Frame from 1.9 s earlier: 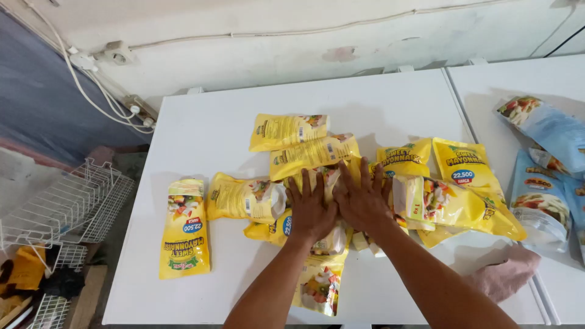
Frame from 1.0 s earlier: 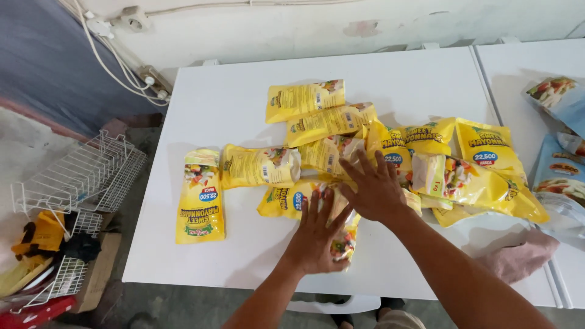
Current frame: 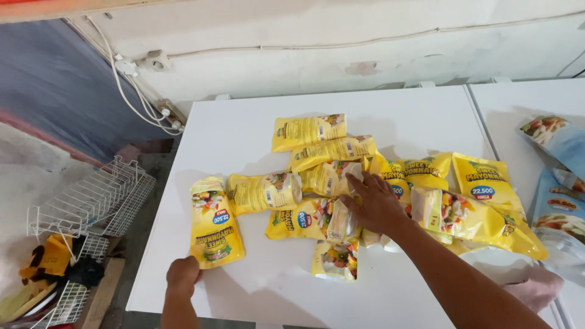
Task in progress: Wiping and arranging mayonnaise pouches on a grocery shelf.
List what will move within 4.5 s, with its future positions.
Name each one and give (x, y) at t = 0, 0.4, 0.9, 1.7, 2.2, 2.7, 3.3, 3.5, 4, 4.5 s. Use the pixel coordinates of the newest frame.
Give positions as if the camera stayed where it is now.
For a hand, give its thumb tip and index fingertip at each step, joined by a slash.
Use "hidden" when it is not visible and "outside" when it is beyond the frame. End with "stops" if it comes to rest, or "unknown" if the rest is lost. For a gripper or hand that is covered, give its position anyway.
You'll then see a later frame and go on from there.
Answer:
yellow sweet mayonnaise pouch: (215, 224) (228, 176) (364, 128) (378, 170) (378, 170) (379, 169) (367, 173) (370, 172) (378, 165) (408, 165)
mauve wiping cloth: (535, 291) (535, 291) (535, 291) (535, 291) (497, 274) (446, 181) (389, 155) (425, 91) (415, 109) (452, 124)
left hand: (194, 259)/(200, 265) (217, 154)/(217, 155) (330, 107)/(339, 108) (340, 176)/(346, 178) (341, 176)/(347, 179) (345, 177)/(351, 183) (323, 167)/(337, 171) (318, 168)/(328, 177) (338, 147)/(355, 155) (398, 111)/(406, 133)
right hand: (342, 199)/(351, 175) (360, 187)/(365, 158) (411, 122)/(376, 140) (490, 250)/(501, 260) (463, 274)/(477, 270) (450, 216)/(452, 184) (380, 166)/(390, 156) (419, 114)/(430, 110) (406, 126)/(419, 128) (438, 124)/(428, 122)

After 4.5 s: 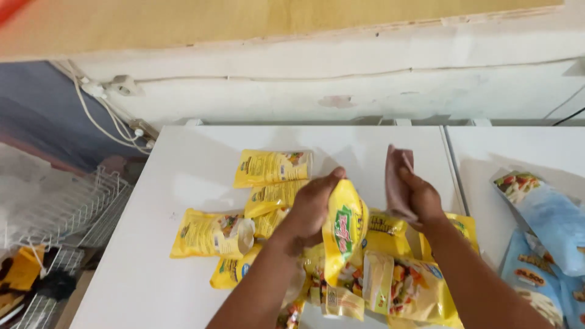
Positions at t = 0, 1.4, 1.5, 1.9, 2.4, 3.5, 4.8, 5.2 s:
yellow sweet mayonnaise pouch: (345, 228) (352, 219) (354, 217) (344, 221) (348, 203) (349, 208) (356, 182) (339, 157)
mauve wiping cloth: (399, 183) (339, 188) (359, 151) (353, 187) (395, 154) (425, 137) (345, 155) (334, 166)
left hand: (340, 165)/(350, 187) (348, 227)/(346, 203) (352, 230)/(355, 209) (330, 205)/(336, 206) (331, 198)/(338, 187) (353, 210)/(356, 197) (353, 201)/(347, 184) (322, 175)/(336, 184)
right hand: (399, 168)/(392, 162) (343, 197)/(365, 181) (358, 161)/(383, 157) (358, 177)/(365, 163) (398, 167)/(413, 153) (414, 155)/(424, 133) (342, 164)/(353, 135) (348, 174)/(361, 164)

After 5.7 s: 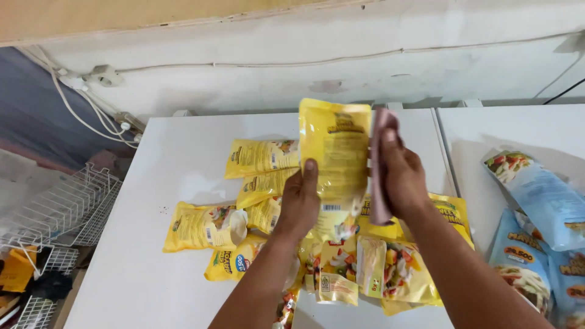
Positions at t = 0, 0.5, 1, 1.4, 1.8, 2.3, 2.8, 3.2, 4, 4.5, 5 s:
yellow sweet mayonnaise pouch: (335, 169) (351, 195) (344, 191) (344, 204) (345, 215) (346, 212) (347, 217) (347, 216) (349, 177) (362, 202) (383, 183)
mauve wiping cloth: (381, 166) (382, 152) (402, 155) (353, 177) (331, 166) (337, 155) (333, 151) (341, 168) (407, 154) (465, 196) (403, 193)
left hand: (313, 161)/(329, 180) (341, 177)/(348, 183) (304, 164)/(333, 155) (317, 162)/(322, 172) (304, 168)/(321, 161) (298, 178)/(329, 158) (329, 177)/(340, 177) (337, 177)/(340, 170) (321, 159)/(334, 155) (330, 164)/(335, 153) (365, 167)/(376, 162)
right hand: (389, 134)/(373, 146) (381, 136)/(392, 145) (416, 151)/(421, 148) (344, 166)/(351, 150) (322, 164)/(339, 155) (329, 150)/(346, 151) (332, 138)/(350, 148) (331, 166)/(339, 155) (420, 149)/(408, 133) (522, 178)/(475, 202) (436, 161)/(424, 148)

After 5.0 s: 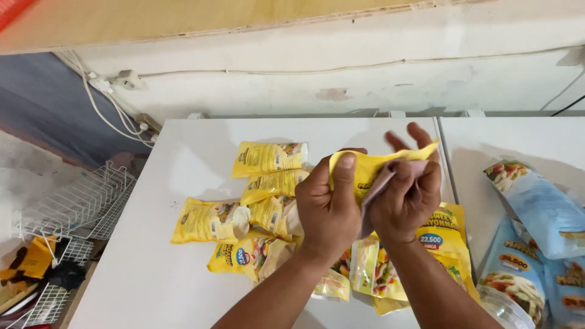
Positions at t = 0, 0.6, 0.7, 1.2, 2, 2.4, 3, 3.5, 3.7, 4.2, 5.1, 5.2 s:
yellow sweet mayonnaise pouch: (367, 175) (342, 162) (345, 171) (305, 170) (303, 176) (288, 169) (281, 167) (288, 165) (289, 163) (301, 168) (314, 170) (319, 166)
mauve wiping cloth: (388, 187) (407, 205) (409, 197) (358, 208) (390, 219) (339, 234) (351, 172) (351, 183) (343, 200) (363, 186) (374, 176) (406, 180)
left hand: (350, 160)/(363, 157) (269, 148)/(293, 135) (281, 158)/(313, 144) (298, 177)/(323, 159) (282, 175)/(305, 141) (270, 165)/(295, 143) (276, 166)/(296, 145) (286, 162)/(302, 146) (284, 161)/(297, 140) (279, 167)/(298, 144) (315, 163)/(330, 157) (309, 162)/(324, 158)
right hand: (418, 158)/(409, 146) (417, 162)/(401, 161) (414, 164)/(400, 167) (365, 166)/(359, 165) (369, 196)/(370, 186) (337, 233)/(352, 232) (367, 186)/(353, 173) (351, 188)/(344, 178) (348, 199)/(333, 188) (357, 186)/(357, 177) (368, 177)/(367, 157) (401, 153)/(408, 143)

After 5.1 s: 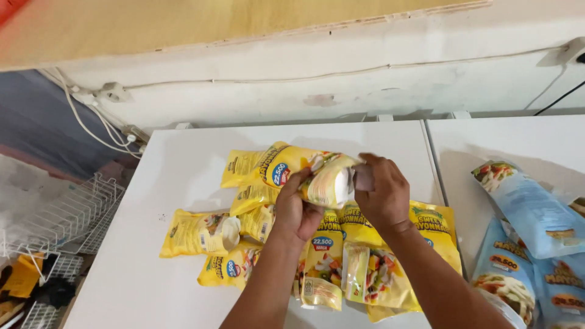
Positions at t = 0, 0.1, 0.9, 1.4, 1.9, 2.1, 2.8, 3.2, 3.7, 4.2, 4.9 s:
yellow sweet mayonnaise pouch: (303, 174) (309, 168) (292, 172) (293, 179) (289, 180) (304, 191) (300, 194) (288, 197) (266, 203) (263, 193) (240, 216)
mauve wiping cloth: (363, 178) (395, 181) (372, 181) (393, 180) (361, 176) hidden hidden hidden (332, 289) (317, 283) (260, 287)
left hand: (304, 166)/(320, 160) (299, 165)/(313, 161) (283, 165)/(298, 157) (295, 172)/(307, 169) (288, 173)/(301, 168) (301, 186)/(313, 185) (299, 215)/(297, 197) (260, 216)/(268, 198) (248, 228)/(242, 221) (262, 251)/(261, 230) (240, 194)/(251, 216)
right hand: (357, 179)/(355, 160) (389, 155)/(396, 144) (367, 184)/(370, 165) (351, 181)/(344, 170) (342, 180)/(349, 172) (347, 199)/(353, 193) (329, 220)/(337, 218) (316, 217)/(325, 220) (303, 216)/(307, 231) (283, 225)/(296, 235) (218, 234)/(229, 235)

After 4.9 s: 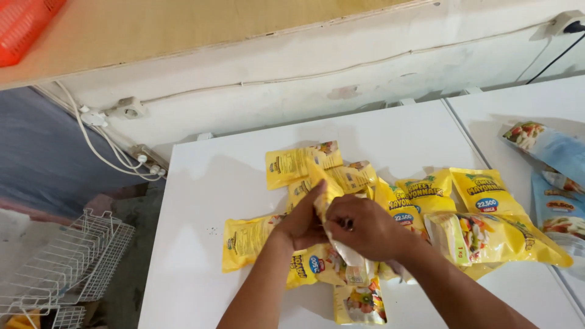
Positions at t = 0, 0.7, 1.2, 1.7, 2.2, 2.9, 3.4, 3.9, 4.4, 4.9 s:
yellow sweet mayonnaise pouch: (331, 208) (344, 220) (324, 202) (320, 221) (312, 210) (302, 203) (326, 194) (310, 184) (354, 205) (349, 204)
mauve wiping cloth: (391, 267) (368, 173) (378, 275) (379, 200) (368, 201) (354, 214) (359, 252) (388, 279) (395, 207) (386, 213)
left hand: (315, 190)/(330, 209) (317, 205)/(343, 200) (307, 198)/(324, 193) (302, 203)/(323, 200) (295, 192)/(320, 188) (284, 191)/(302, 183) (315, 184)/(329, 180) (311, 188)/(306, 171) (332, 188)/(343, 172) (306, 180)/(323, 175)
right hand: (327, 226)/(333, 226) (337, 182)/(361, 162) (340, 224)/(341, 204) (369, 209)/(361, 205) (359, 231)/(372, 188) (351, 237)/(344, 203) (371, 217)/(358, 195) (348, 238)/(353, 228) (367, 153)/(367, 176) (369, 153)/(358, 173)

